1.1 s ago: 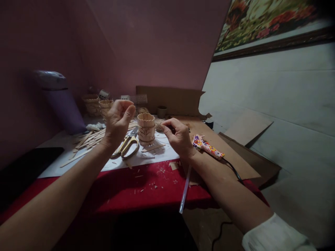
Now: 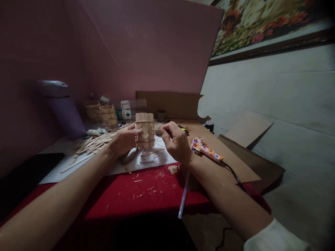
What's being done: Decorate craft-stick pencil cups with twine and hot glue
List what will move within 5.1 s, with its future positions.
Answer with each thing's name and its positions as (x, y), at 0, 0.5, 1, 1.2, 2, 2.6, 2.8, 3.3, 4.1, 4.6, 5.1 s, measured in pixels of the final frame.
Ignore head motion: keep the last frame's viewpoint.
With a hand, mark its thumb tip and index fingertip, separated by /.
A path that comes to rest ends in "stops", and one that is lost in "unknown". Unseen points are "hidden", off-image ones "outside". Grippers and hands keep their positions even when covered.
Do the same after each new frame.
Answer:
craft-stick pencil cup with twine bands: (145, 130) (148, 134) (150, 136) (149, 137) (150, 138) (150, 137) (150, 138) (149, 137) (145, 135) stops
small thin wooden stick: (157, 130) (154, 134) (154, 135) (154, 135) (154, 136) (154, 135) (154, 136) (155, 132) (153, 135) (152, 136) (151, 137)
left hand: (142, 131)/(147, 125) (147, 134)/(152, 128) (150, 137)/(154, 130) (150, 138)/(155, 130) (153, 137)/(156, 130) (151, 130)/(158, 128) (153, 136)/(156, 129) (151, 134)/(156, 128) (144, 131)/(149, 130) stops
right hand: (160, 129)/(161, 135) (157, 134)/(159, 139) (157, 134)/(159, 139) (157, 134)/(159, 140) (157, 136)/(158, 140) (157, 135)/(159, 140) (157, 136)/(159, 141) (158, 131)/(159, 136) (157, 136)/(157, 140) (156, 137)/(156, 142) (155, 139)/(155, 142)

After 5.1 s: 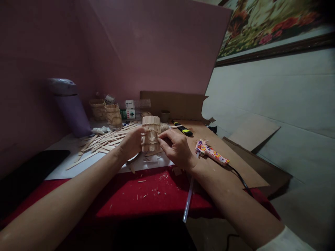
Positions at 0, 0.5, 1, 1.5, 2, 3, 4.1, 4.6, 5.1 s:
right hand: (160, 139)/(160, 142) (161, 138)/(160, 139) (161, 137)/(158, 137) (161, 137)/(159, 139) (161, 136)/(160, 139) (171, 119)/(159, 139) (159, 130)/(160, 139) (157, 133)/(161, 142) (159, 133)/(165, 138)

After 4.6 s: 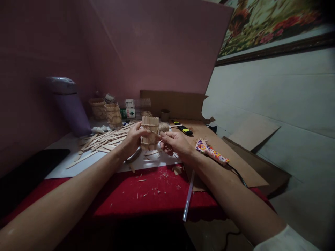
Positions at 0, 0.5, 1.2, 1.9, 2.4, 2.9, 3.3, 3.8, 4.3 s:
craft-stick pencil cup with twine bands: (150, 133) (148, 130) (152, 131) (155, 133) (155, 134) (156, 134) stops
left hand: (153, 133)/(152, 126) (151, 128)/(150, 124) (155, 127)/(156, 126) (156, 127)/(161, 127) (155, 127)/(159, 129) (157, 127)/(160, 130) stops
right hand: (157, 132)/(161, 142) (160, 132)/(165, 138) (161, 131)/(164, 138) (162, 133)/(164, 140) (164, 133)/(167, 141) (165, 134)/(169, 140) (164, 137)/(168, 143) stops

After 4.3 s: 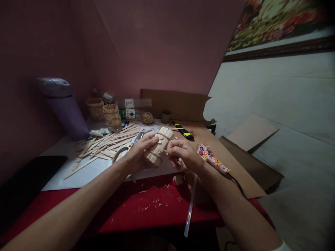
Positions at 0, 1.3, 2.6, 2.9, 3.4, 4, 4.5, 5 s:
craft-stick pencil cup with twine bands: (159, 146) (153, 135) (154, 138) (158, 142) (159, 144) (161, 145) (161, 145) (157, 140)
small thin wooden stick: (167, 151) (162, 146) (167, 139) stops
left hand: (162, 138)/(162, 138) (157, 143)/(146, 122) (157, 139)/(153, 129) (161, 143)/(157, 131) (162, 145)/(159, 133) (164, 147)/(162, 136) (163, 146)/(163, 138) (157, 140)/(159, 135)
right hand: (168, 151)/(171, 156) (162, 146)/(167, 151) (167, 139)/(169, 144) (167, 138)/(169, 140) (169, 138)/(167, 138) (167, 138)/(171, 138) (169, 136)/(172, 137) (177, 127)/(168, 139)

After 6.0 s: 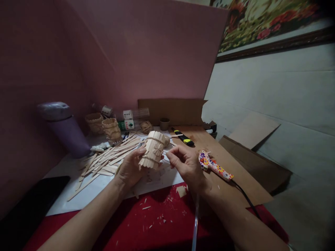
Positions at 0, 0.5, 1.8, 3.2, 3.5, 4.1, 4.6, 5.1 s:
craft-stick pencil cup with twine bands: (153, 150) (154, 151) (156, 155) (140, 141) (151, 146) (154, 148) (150, 148) (146, 149)
small thin wooden stick: (165, 154) (163, 159) (164, 157) (166, 150) stops
left hand: (147, 151)/(153, 144) (148, 151)/(153, 143) (153, 153)/(157, 144) (143, 141)/(139, 135) (157, 154)/(150, 135) (159, 150)/(147, 131) (151, 147)/(145, 133) (135, 143)/(138, 129)
right hand: (167, 153)/(168, 160) (165, 159)/(167, 167) (166, 158)/(166, 164) (169, 151)/(168, 154) (172, 148)/(169, 152) stops

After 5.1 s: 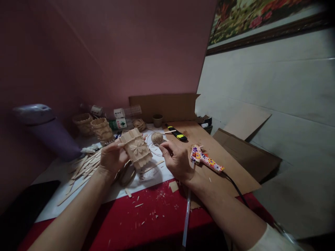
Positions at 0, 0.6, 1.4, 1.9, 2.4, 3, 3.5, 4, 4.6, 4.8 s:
craft-stick pencil cup with twine bands: (136, 149) (144, 143) (145, 143) (145, 142) (131, 134) (129, 136) (144, 144) (142, 143) stops
small thin wooden stick: (158, 146) (159, 145) (160, 144) (162, 142) (165, 141) (210, 114) (171, 130) (161, 139) stops
left hand: (124, 143)/(127, 128) (151, 144)/(140, 129) (149, 141)/(145, 124) (148, 138)/(143, 124) (125, 120)/(120, 123) (125, 123)/(120, 127) (147, 138)/(140, 122) (147, 145)/(138, 123) (148, 142)/(129, 121) (144, 143)/(130, 122)
right hand: (161, 147)/(160, 150) (162, 146)/(160, 149) (162, 145)/(161, 148) (163, 144)/(162, 147) (166, 141)/(166, 144) (213, 113)/(210, 119) (173, 131)/(172, 132) (162, 140)/(160, 144) stops

